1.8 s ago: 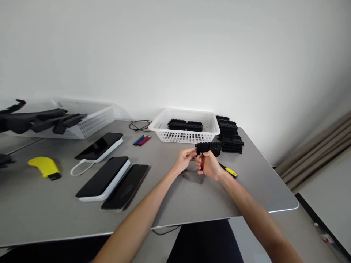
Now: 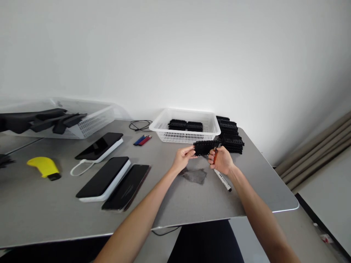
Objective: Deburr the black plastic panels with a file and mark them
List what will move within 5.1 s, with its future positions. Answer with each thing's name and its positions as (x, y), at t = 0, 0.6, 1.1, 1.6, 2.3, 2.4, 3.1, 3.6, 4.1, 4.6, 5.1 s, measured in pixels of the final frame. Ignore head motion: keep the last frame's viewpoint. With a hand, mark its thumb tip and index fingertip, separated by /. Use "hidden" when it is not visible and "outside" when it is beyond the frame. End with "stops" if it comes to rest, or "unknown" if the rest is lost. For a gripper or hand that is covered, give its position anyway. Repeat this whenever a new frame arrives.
orange lighter: (216, 156) (205, 162) (209, 160) (219, 154) (224, 147) (226, 148) (223, 149) (214, 155) stops
left hand: (196, 152)/(197, 146) (200, 153)/(202, 150) (198, 152)/(200, 148) (195, 152)/(196, 146) (197, 153)/(196, 146) (198, 153)/(198, 147) (201, 153)/(200, 150) (200, 154)/(199, 149) (204, 157)/(203, 151) stops
right hand: (216, 150)/(215, 154) (204, 154)/(204, 161) (209, 153)/(208, 157) (220, 148)/(219, 152) (216, 144)/(222, 150) (217, 144)/(223, 151) (217, 144)/(218, 149) (213, 149)/(212, 156) stops

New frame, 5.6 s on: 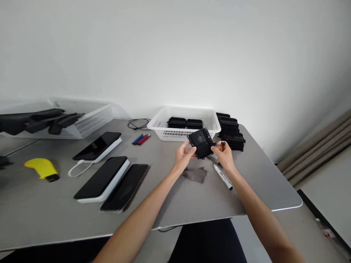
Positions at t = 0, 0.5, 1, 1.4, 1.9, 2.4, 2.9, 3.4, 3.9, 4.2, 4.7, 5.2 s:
black plastic panel: (201, 143) (200, 143) (207, 143) (208, 143) (207, 146) (203, 146) (211, 149) (210, 149) (205, 148) (206, 148) (210, 148) (199, 142)
orange lighter: (222, 148) (221, 149) (227, 146) (228, 146) (227, 147) (217, 152) (207, 163) (210, 161) (220, 151) (217, 155) (207, 162) (216, 149)
left hand: (198, 148)/(194, 144) (201, 153)/(195, 148) (196, 148)/(198, 147) (197, 151)/(197, 144) (195, 148)/(195, 145) (195, 150)/(191, 147) (201, 154)/(197, 153) (200, 153)/(195, 152) (196, 151)/(191, 150) (197, 151)/(192, 150) (199, 153)/(197, 152) (200, 154)/(191, 145)
right hand: (212, 147)/(217, 146) (211, 147)/(217, 151) (217, 143)/(224, 148) (218, 143)/(225, 148) (217, 144)/(222, 148) (217, 144)/(216, 150) (205, 156)/(205, 161) (208, 154)/(208, 159) (220, 148)/(219, 152) (216, 150)/(215, 154) (204, 155)/(205, 160) (209, 146)/(211, 149)

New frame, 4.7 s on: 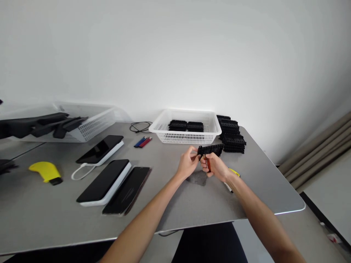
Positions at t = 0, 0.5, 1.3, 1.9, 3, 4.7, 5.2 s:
black plastic panel: (211, 150) (200, 144) (205, 151) (208, 150) (209, 150) (204, 143) (211, 146)
orange lighter: (208, 164) (217, 151) (223, 149) (212, 160) (212, 161) (217, 155) (209, 163)
left hand: (200, 155)/(198, 154) (201, 156)/(192, 147) (198, 152)/(199, 150) (202, 156)/(203, 152) (202, 157)/(204, 153) (196, 150)/(191, 142) (202, 154)/(199, 145)
right hand: (205, 157)/(206, 162) (209, 148)/(212, 151) (217, 146)/(217, 150) (210, 154)/(210, 159) (210, 153)/(210, 157) (216, 147)/(216, 154) (207, 157)/(206, 162)

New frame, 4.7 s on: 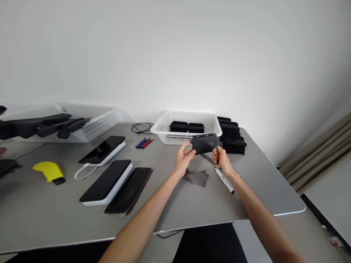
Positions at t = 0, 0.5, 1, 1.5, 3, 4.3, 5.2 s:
black plastic panel: (205, 144) (212, 147) (212, 148) (207, 146) (199, 143) (196, 146) (198, 149)
orange lighter: (218, 156) (210, 164) (210, 165) (215, 161) (207, 170) stops
metal file with yellow-black handle: (217, 164) (217, 164) (217, 164) (217, 164) (217, 164) (219, 163) (203, 153)
left hand: (197, 151)/(192, 143) (202, 154)/(199, 146) (202, 154)/(200, 146) (198, 151)/(194, 143) (190, 148)/(186, 143) (190, 148)/(186, 144) (192, 150)/(188, 147)
right hand: (217, 148)/(216, 155) (208, 158)/(207, 162) (208, 155)/(207, 162) (214, 154)/(213, 159) (216, 145)/(207, 152) (227, 168)/(225, 169) (208, 156)/(213, 163)

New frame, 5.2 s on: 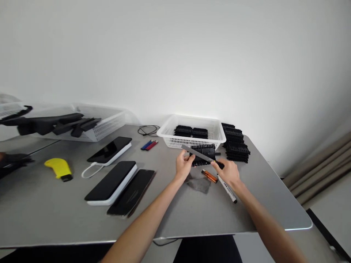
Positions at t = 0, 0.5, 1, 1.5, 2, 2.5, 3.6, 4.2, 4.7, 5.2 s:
metal file with yellow-black handle: (207, 159) (209, 159) (214, 157) (219, 153) (216, 156) (220, 153) (221, 146) (218, 147) (209, 155) (209, 155)
left hand: (197, 155)/(193, 152) (199, 156)/(195, 152) (197, 156)/(193, 150) (196, 155)/(191, 151) (196, 155)/(191, 151) (195, 155)/(190, 151) (197, 158)/(188, 155) (203, 158)/(200, 155) (200, 156)/(198, 154) (199, 156)/(196, 154)
right hand: (212, 163)/(216, 170) (214, 162)/(218, 171) (217, 161)/(220, 169) (224, 159)/(226, 166) (222, 160)/(224, 167) (224, 159)/(226, 167) (221, 159)/(223, 166) (220, 159)/(219, 166) (213, 165)/(215, 168) (213, 166)/(216, 169)

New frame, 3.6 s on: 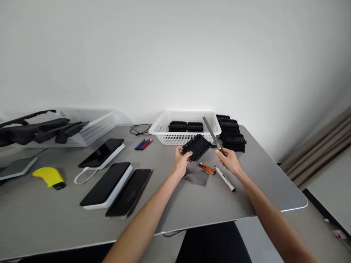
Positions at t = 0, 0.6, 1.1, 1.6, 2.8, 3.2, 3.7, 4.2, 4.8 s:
metal file with yellow-black handle: (214, 138) (211, 139) (203, 148) (204, 148) (209, 145) (208, 143) (213, 141) (209, 149) (207, 150)
left hand: (192, 152)/(183, 150) (198, 151)/(195, 149) (195, 150)/(193, 148) (193, 150)/(191, 148) (191, 150)/(187, 146) (194, 148)/(190, 145) (196, 152)/(193, 149) (193, 151)/(190, 148) (192, 151)/(190, 146)
right hand: (216, 151)/(219, 157) (215, 151)/(215, 158) (209, 158)/(212, 160) (209, 158)/(212, 161) (215, 154)/(217, 156) (208, 156)/(210, 161) (220, 149)/(219, 152) (215, 153)/(219, 158) (215, 153)/(219, 158)

